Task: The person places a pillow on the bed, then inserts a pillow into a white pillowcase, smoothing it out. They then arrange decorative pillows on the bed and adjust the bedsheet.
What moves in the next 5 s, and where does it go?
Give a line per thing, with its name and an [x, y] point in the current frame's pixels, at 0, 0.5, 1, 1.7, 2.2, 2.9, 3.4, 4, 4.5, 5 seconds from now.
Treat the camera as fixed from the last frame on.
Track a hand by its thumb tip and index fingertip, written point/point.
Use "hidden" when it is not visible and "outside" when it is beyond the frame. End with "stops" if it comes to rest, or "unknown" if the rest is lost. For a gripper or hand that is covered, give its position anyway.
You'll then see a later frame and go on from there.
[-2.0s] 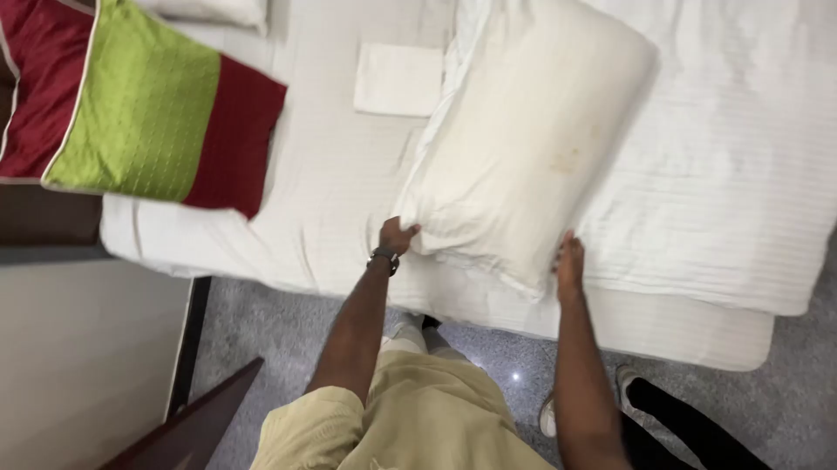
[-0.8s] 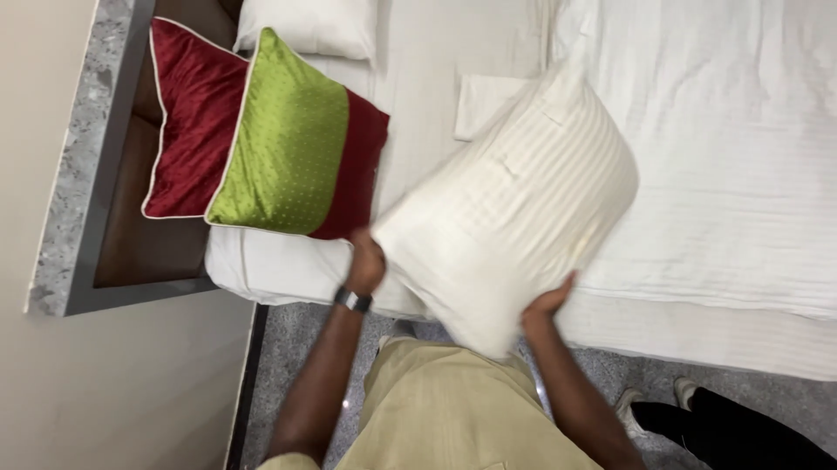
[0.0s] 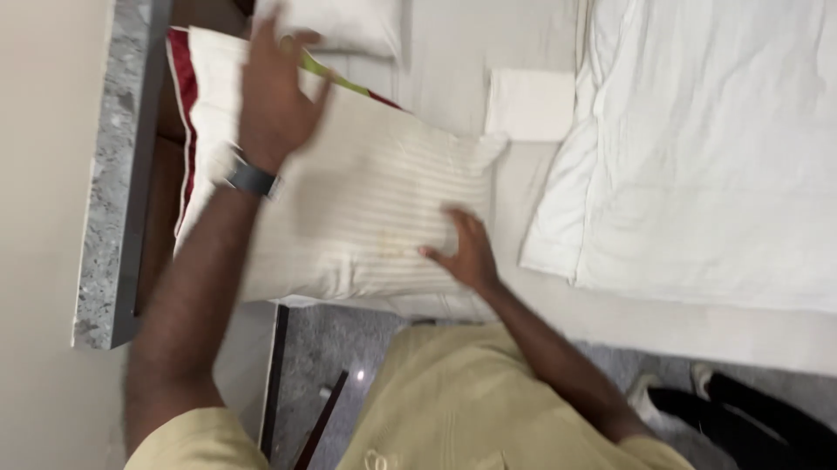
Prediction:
large pillow in stained striped white cover: [343, 193] [334, 203] [330, 196] [320, 202] [339, 200] [440, 278] stops
smaller plain white pillow: [340, 22] [340, 22] [340, 22] [340, 22] outside [532, 282] [623, 298] [829, 275] [784, 273] [785, 279]
white pillowcase: [530, 106] [530, 106] [530, 106] [530, 106] [530, 106] [530, 106] [530, 106] [530, 106] [530, 106] [569, 167]
left hand: [330, 74]/[312, 34] [368, 157]/[349, 122] [344, 148]/[329, 114] [340, 145]/[321, 113] [362, 134]/[326, 102] [513, 230]/[493, 228] [633, 313]/[632, 305] [741, 363]/[718, 336] [599, 236]/[589, 231] [595, 176]/[561, 175]
right hand: [421, 250]/[447, 210] [404, 262]/[441, 193] [384, 249]/[421, 188] [390, 57]/[417, 53] outside [613, 315]/[606, 316] [791, 375]/[751, 366] outside [749, 344]/[777, 303] [745, 351]/[770, 313]

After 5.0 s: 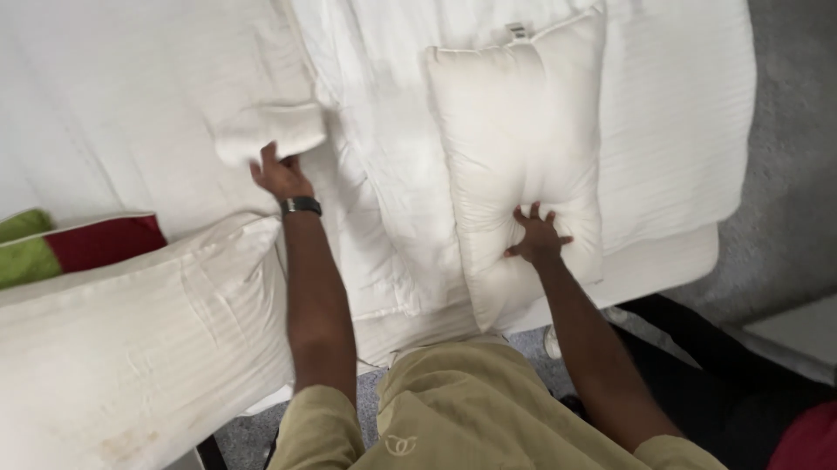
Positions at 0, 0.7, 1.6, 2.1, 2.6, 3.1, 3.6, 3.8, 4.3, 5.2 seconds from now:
smaller plain white pillow: [523, 163] [547, 134] stops
white pillowcase: [272, 133] [538, 250] [628, 303] [674, 283] [661, 334] [654, 344] [633, 318] [644, 313] [712, 371] [654, 299]
left hand: [271, 145]/[251, 154] [504, 246]/[496, 213] [594, 289]/[588, 270] [578, 292]/[578, 264] [624, 312]/[632, 296] [612, 292]/[612, 289] [612, 315]/[610, 309] [618, 293]/[596, 249] [682, 350]/[669, 336] [450, 175]/[475, 177]
right hand: [502, 259]/[516, 207] [543, 238]/[533, 211] [636, 275]/[625, 257] [729, 256]/[715, 245] [653, 315]/[650, 278] [674, 328]/[665, 317] [626, 319]/[628, 287] [669, 309]/[631, 276] [726, 272]/[699, 282] [830, 194]/[805, 178]

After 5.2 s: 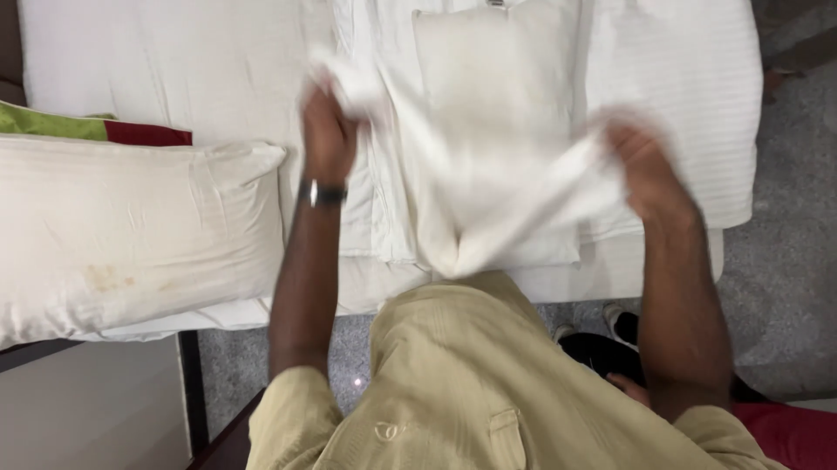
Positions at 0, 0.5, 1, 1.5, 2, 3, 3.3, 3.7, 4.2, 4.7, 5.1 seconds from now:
smaller plain white pillow: [500, 124] [500, 124] [500, 124] [500, 124] [500, 124] [510, 226] [551, 255] stops
white pillowcase: [468, 209] [486, 21] [494, 110] [467, 113] [471, 112] [455, 100] [472, 114] [479, 132] [493, 131] [504, 172] [490, 144]
left hand: [319, 83]/[343, 94] [498, 176]/[490, 132] [483, 159]/[482, 169] [454, 194]/[457, 189] [440, 132]/[427, 118] [379, 135]/[384, 136] [400, 143]/[405, 147] [494, 178]/[492, 179] [502, 173]/[505, 170] [442, 148]/[445, 144] [563, 204]/[568, 192]
right hand: [600, 144]/[591, 137] [522, 138]/[527, 131] [565, 188]/[578, 180] [536, 194]/[534, 205] [529, 174]/[532, 182] [513, 293]/[520, 296] [522, 270]/[523, 270] [500, 210]/[520, 168] [528, 202]/[530, 200] [534, 244]/[526, 241] [527, 206]/[520, 198]

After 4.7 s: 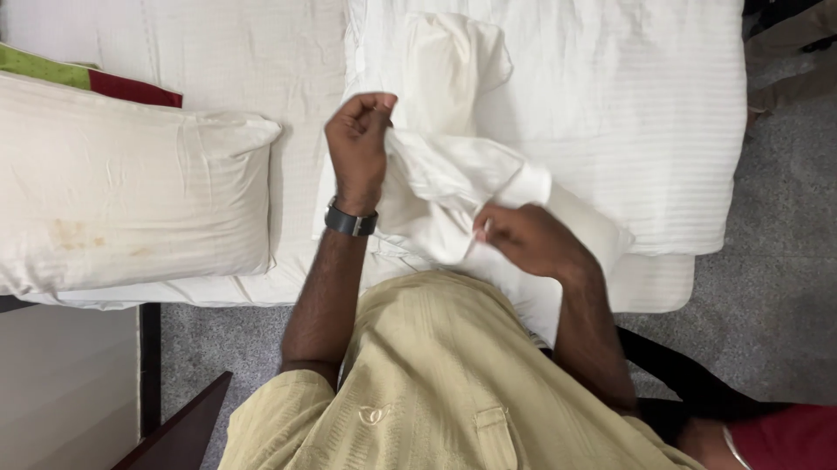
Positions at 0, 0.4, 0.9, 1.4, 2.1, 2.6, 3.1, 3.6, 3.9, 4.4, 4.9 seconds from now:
smaller plain white pillow: [504, 242] [504, 242] [504, 242] [504, 242] [504, 242] [504, 242] [499, 249] [527, 260] [545, 240] [568, 228] [548, 224]
white pillowcase: [455, 137] [448, 107] [487, 133] [440, 21] [466, 43] [433, 36] [447, 25] [488, 59] [475, 79] [473, 80] [454, 90]
left hand: [391, 102]/[395, 99] [505, 177]/[514, 165] [360, 205]/[362, 178] outside [383, 154]/[393, 137] [369, 117]/[377, 101] [460, 90]/[454, 78] [445, 155]/[457, 135] [391, 181]/[394, 164] [397, 224]/[391, 207] [388, 182]/[383, 181]
right hand: [480, 218]/[473, 214] [486, 180]/[481, 171] [592, 163]/[607, 149] outside [517, 148]/[528, 142] [470, 174]/[485, 184] [473, 219]/[489, 218] [510, 202]/[523, 196] [577, 181]/[575, 196] [533, 209]/[544, 190] [509, 242]/[498, 207]

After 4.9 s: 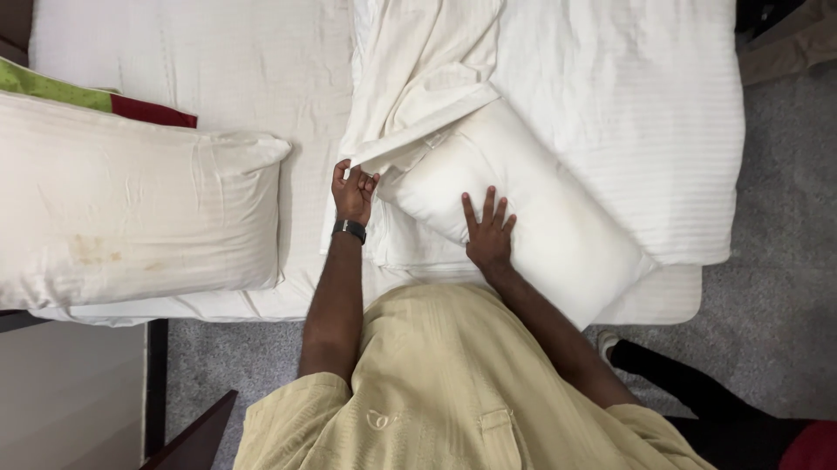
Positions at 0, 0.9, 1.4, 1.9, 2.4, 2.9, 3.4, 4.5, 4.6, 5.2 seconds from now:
smaller plain white pillow: [518, 211] [494, 234] [497, 235] [513, 217] [523, 206] [529, 195] [529, 195] [510, 212] [512, 212] [549, 231]
white pillowcase: [425, 72] [412, 80] [418, 78] [426, 65] [456, 48] [452, 32] [455, 46] [460, 68] [457, 58] [463, 17]
left hand: [358, 165]/[353, 164] [343, 160]/[354, 185] [369, 191]/[363, 180] [397, 181]/[387, 164] [422, 192]/[416, 181] [430, 190]/[423, 186] [431, 199]/[428, 198] [440, 222]/[428, 227] [444, 208]/[430, 216] [486, 86]/[478, 85]
right hand: [479, 230]/[467, 193] [431, 274]/[445, 235] [468, 256]/[471, 244] [482, 224]/[486, 199] [464, 195]/[475, 187] [437, 152]/[427, 145] [492, 196]/[486, 190] [543, 161]/[554, 174] [542, 164]/[556, 171] [513, 203]/[530, 215]

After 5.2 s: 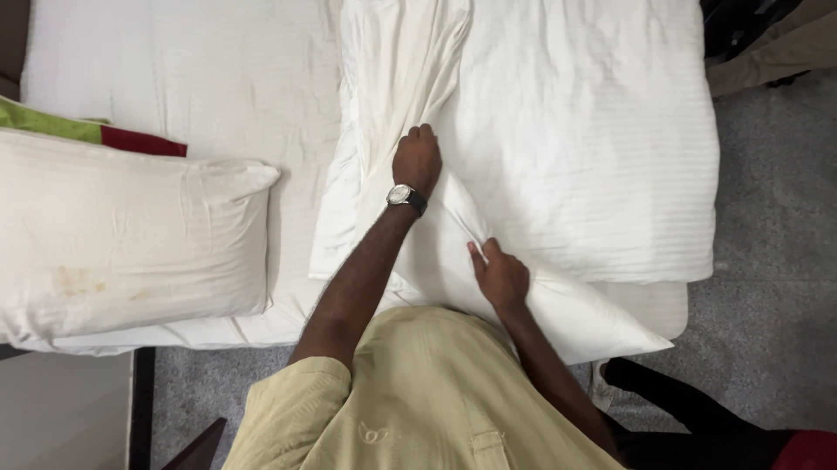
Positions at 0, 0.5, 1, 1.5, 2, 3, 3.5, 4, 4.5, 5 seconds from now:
smaller plain white pillow: [504, 274] [500, 269] [501, 264] [498, 265] [504, 264] [502, 240] [511, 245] [519, 250] [529, 268] [571, 264]
white pillowcase: [408, 78] [406, 83] [405, 98] [402, 89] [412, 114] [406, 146] [421, 144] [428, 131] [426, 88] hidden
left hand: [435, 139]/[428, 138] [428, 157]/[427, 157] [474, 201]/[480, 189] [411, 164]/[412, 160] [465, 207]/[474, 197] [431, 282]/[428, 278] [392, 271]/[374, 255] [453, 194]/[444, 167] [445, 133]/[442, 138] [477, 31]/[491, 35]
right hand: [469, 247]/[487, 257] [461, 249]/[485, 221] [467, 235]/[481, 207] [451, 239]/[467, 221] [469, 207]/[491, 158] [430, 273]/[441, 225] [594, 242]/[628, 250] [590, 291]/[591, 295] [594, 348]/[589, 341] [528, 412]/[573, 441]

